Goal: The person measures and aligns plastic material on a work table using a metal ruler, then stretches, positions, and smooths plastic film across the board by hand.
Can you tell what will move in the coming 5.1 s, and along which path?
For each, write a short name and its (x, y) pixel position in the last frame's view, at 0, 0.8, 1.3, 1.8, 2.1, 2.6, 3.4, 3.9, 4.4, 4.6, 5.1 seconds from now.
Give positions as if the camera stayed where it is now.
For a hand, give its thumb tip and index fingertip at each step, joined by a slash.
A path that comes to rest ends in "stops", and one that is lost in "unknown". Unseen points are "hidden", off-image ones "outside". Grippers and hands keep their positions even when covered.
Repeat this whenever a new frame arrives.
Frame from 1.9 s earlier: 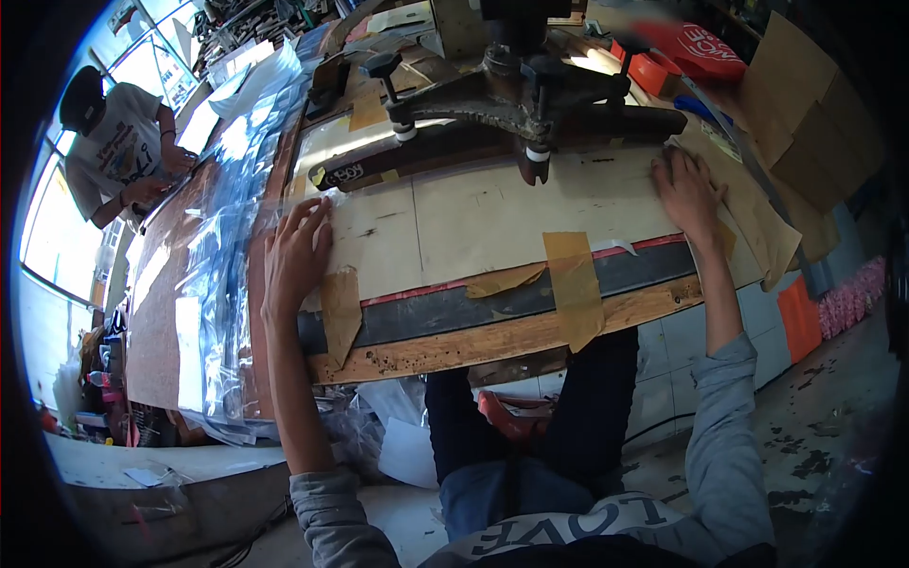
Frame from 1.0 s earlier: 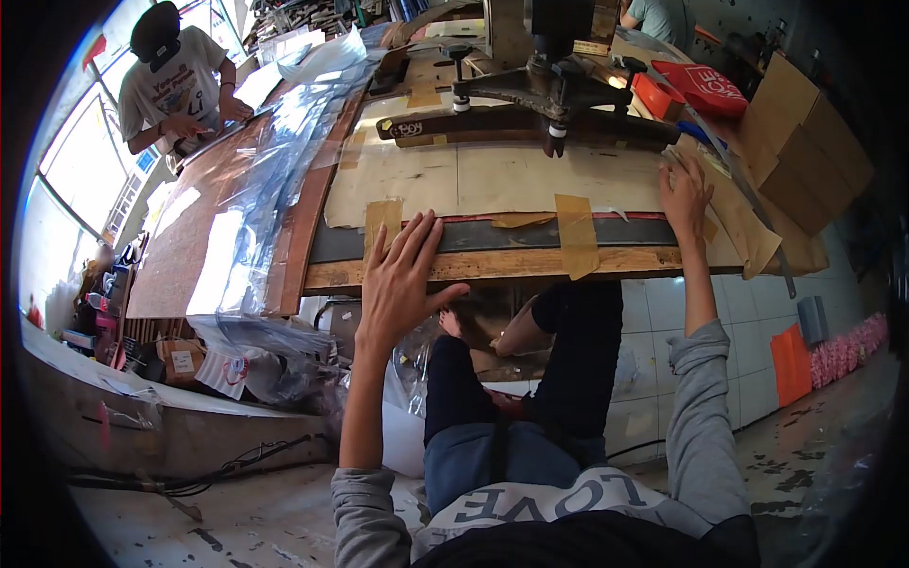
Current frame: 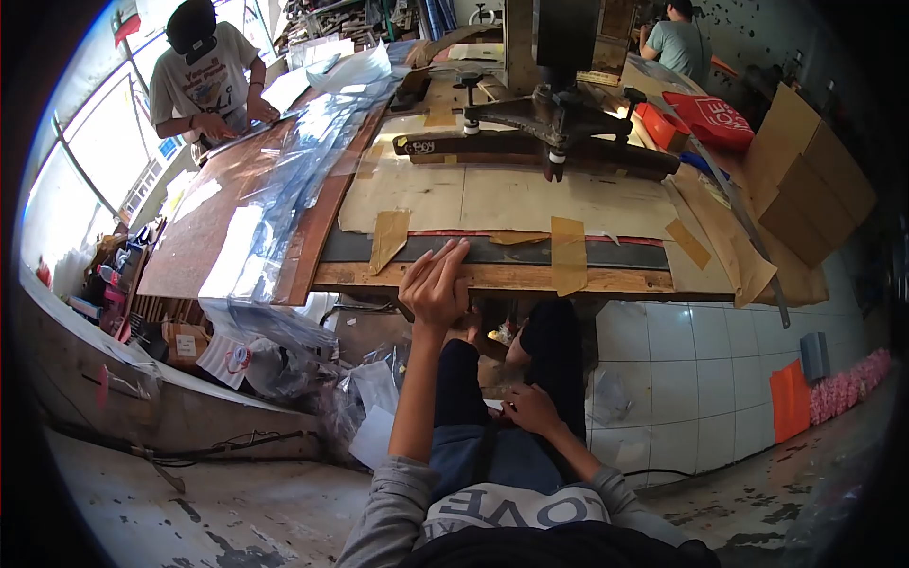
right hand: (504, 402)/(507, 401) (522, 391)/(524, 390) (493, 400)/(494, 395) (502, 393)/(506, 390) stops

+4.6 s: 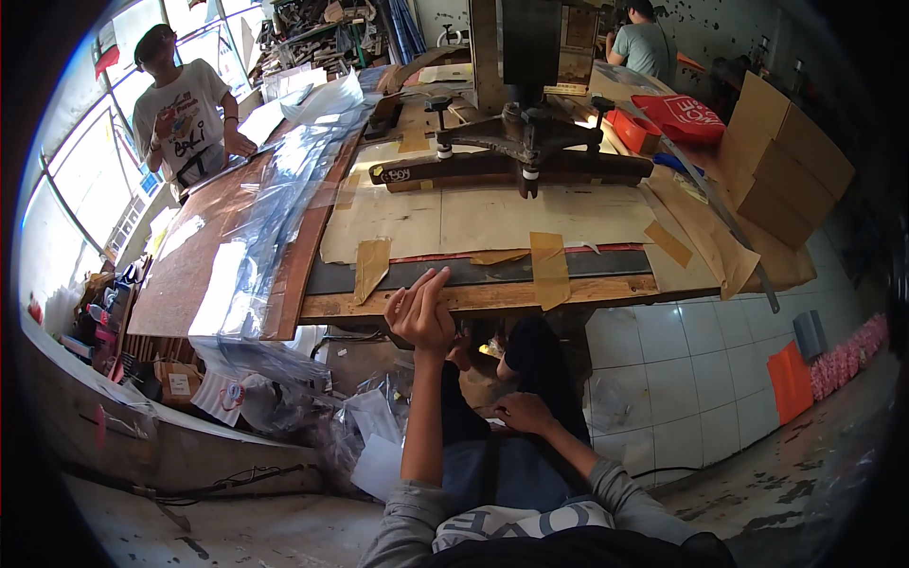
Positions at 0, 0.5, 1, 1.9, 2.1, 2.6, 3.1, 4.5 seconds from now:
left hand: (433, 298)/(444, 270) (434, 295)/(444, 270) (433, 299)/(445, 272) (333, 158)/(339, 152) (352, 166)/(355, 160) (369, 198)/(368, 185) (362, 199)/(360, 194) (301, 228)/(309, 204)
right hand: (497, 413)/(500, 409) (496, 412)/(500, 409) (494, 419)/(493, 413) (629, 343)/(611, 341) (680, 191)/(667, 203) (666, 190)/(667, 189) (654, 193)/(653, 183) (644, 193)/(643, 182)

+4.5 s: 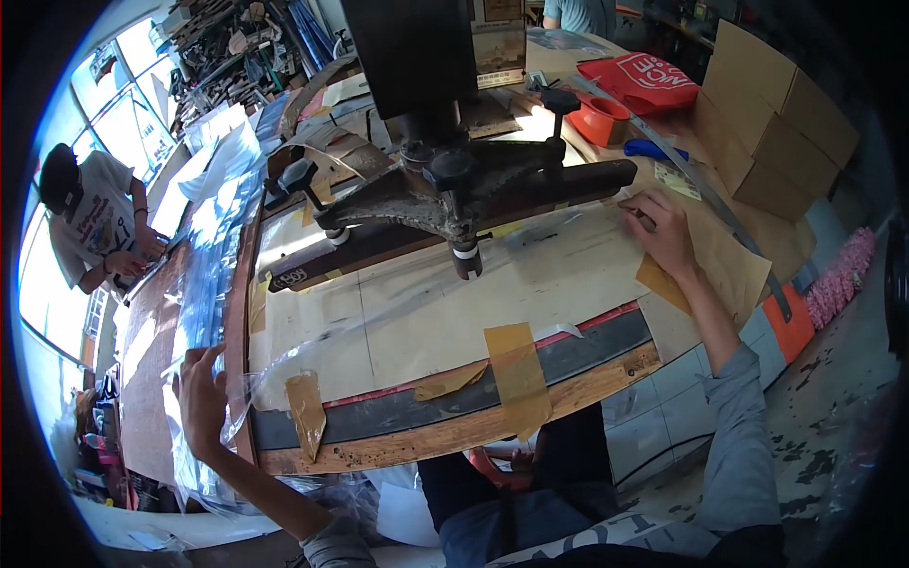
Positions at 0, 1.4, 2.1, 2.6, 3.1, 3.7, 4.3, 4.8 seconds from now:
long clear plastic film strip: (433, 288) (464, 404) (474, 300) (446, 306) (450, 314) (464, 304) (465, 284) (475, 287)
left hand: (220, 378)/(216, 348) (368, 438)/(409, 423) (326, 358)/(325, 343) (338, 369)/(336, 341) (351, 387)/(343, 356) (349, 360)/(348, 343) (329, 350)/(322, 338) (317, 358)/(315, 345)
right hand: (627, 217)/(625, 202) (543, 317)/(532, 299) (642, 225)/(639, 200) (686, 182)/(681, 167) (689, 175)/(686, 167) (684, 177)/(679, 168) (690, 182)/(686, 171) (694, 191)/(688, 180)

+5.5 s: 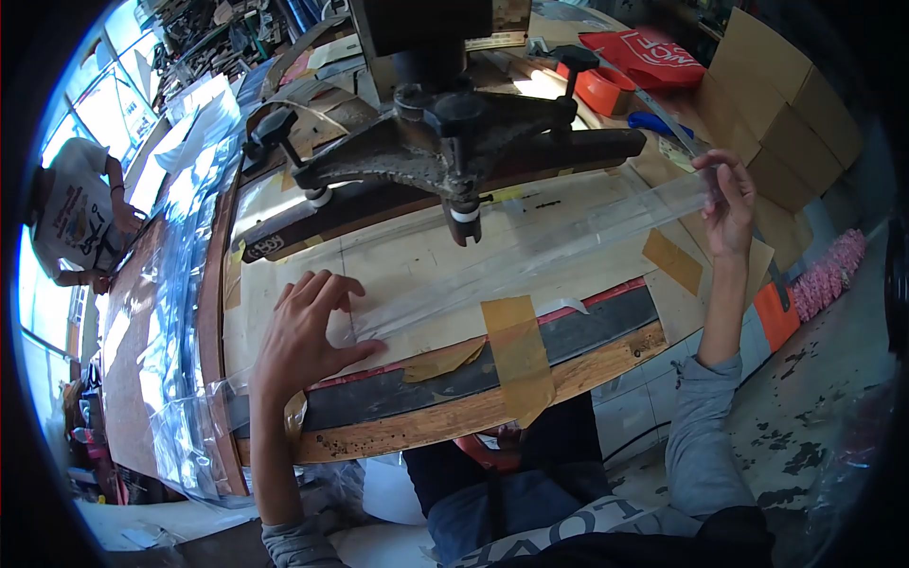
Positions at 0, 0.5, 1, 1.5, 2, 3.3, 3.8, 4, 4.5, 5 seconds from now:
long clear plastic film strip: (483, 274) (463, 285) (458, 304) (454, 301) (452, 301) (439, 304) (454, 302) (445, 302) (430, 304) (466, 282)
left hand: (377, 346)/(355, 301) (385, 332)/(380, 299) (370, 329)/(371, 320) (376, 324)/(380, 315) (365, 336)/(407, 320) (439, 338)/(466, 290) (425, 331)/(435, 308) (410, 323)/(421, 305) (339, 371)/(347, 334) (315, 359)/(322, 322)
right hand: (724, 167)/(707, 152) (738, 153)/(717, 146) (681, 160)/(692, 200) (601, 212)/(611, 186) (565, 285)/(532, 278) (529, 339)/(490, 292) (535, 292)/(533, 279) (539, 280)/(544, 276) (590, 309)/(578, 277) (654, 251)/(642, 230)

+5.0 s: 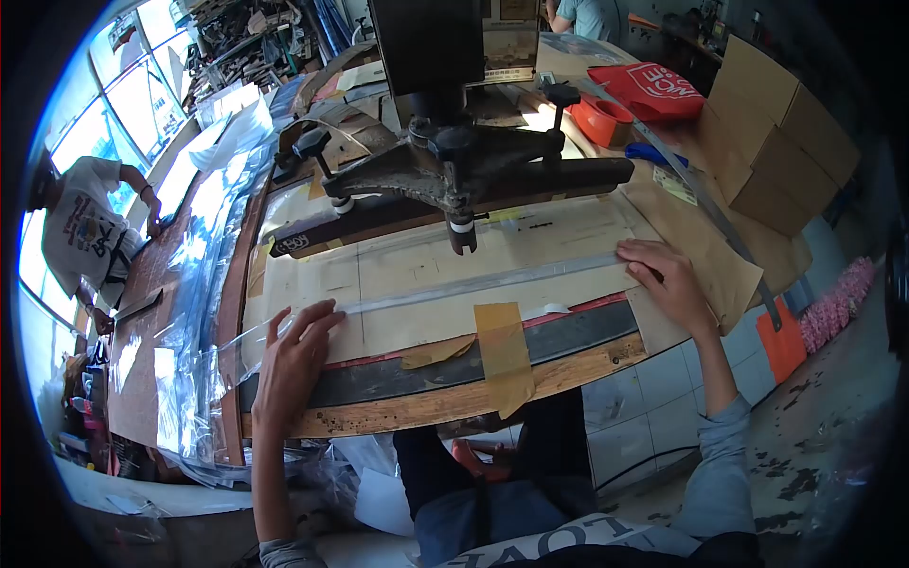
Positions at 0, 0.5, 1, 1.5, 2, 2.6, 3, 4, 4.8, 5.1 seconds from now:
long clear plastic film strip: (462, 285) (390, 300) (489, 424) (502, 447) (509, 447) (526, 506) (504, 404) (457, 289) (453, 266) (449, 251)
left hand: (326, 344)/(335, 312) (266, 363)/(262, 340) (499, 462)/(514, 447) (374, 435)/(368, 424) (424, 449)/(418, 442) (320, 473)/(323, 493) (273, 406)/(288, 390) (332, 349)/(366, 310) (444, 361)/(435, 287) (388, 354)/(384, 288)
right hand: (636, 268)/(625, 249) (646, 267)/(642, 258) (533, 445)/(504, 421) (631, 449)/(600, 446) (634, 440)/(598, 449) (760, 423)/(759, 442) (788, 304)/(795, 295) (578, 312)/(566, 266) (521, 335)/(515, 276) (568, 274)/(576, 230)

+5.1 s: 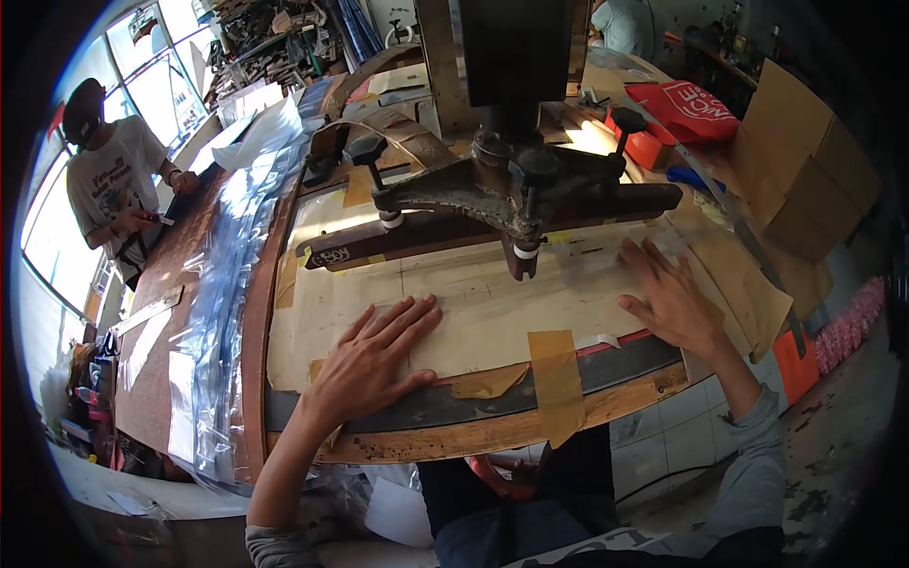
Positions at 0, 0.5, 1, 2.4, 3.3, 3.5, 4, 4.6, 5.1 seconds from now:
long clear plastic film strip: (504, 274) (480, 265) (491, 259) (485, 257) (499, 255) (497, 253) (496, 247) (485, 254) (486, 260)
left hand: (437, 380)/(433, 310) (396, 343)/(375, 290) unknown
right hand: (620, 301)/(627, 256) (633, 282)/(627, 247) (630, 273)/(626, 241) (661, 254)/(664, 221) (658, 244)/(667, 222) (661, 242)/(666, 222) (672, 229)/(678, 211) (691, 239)/(695, 211) (697, 236)/(702, 209)

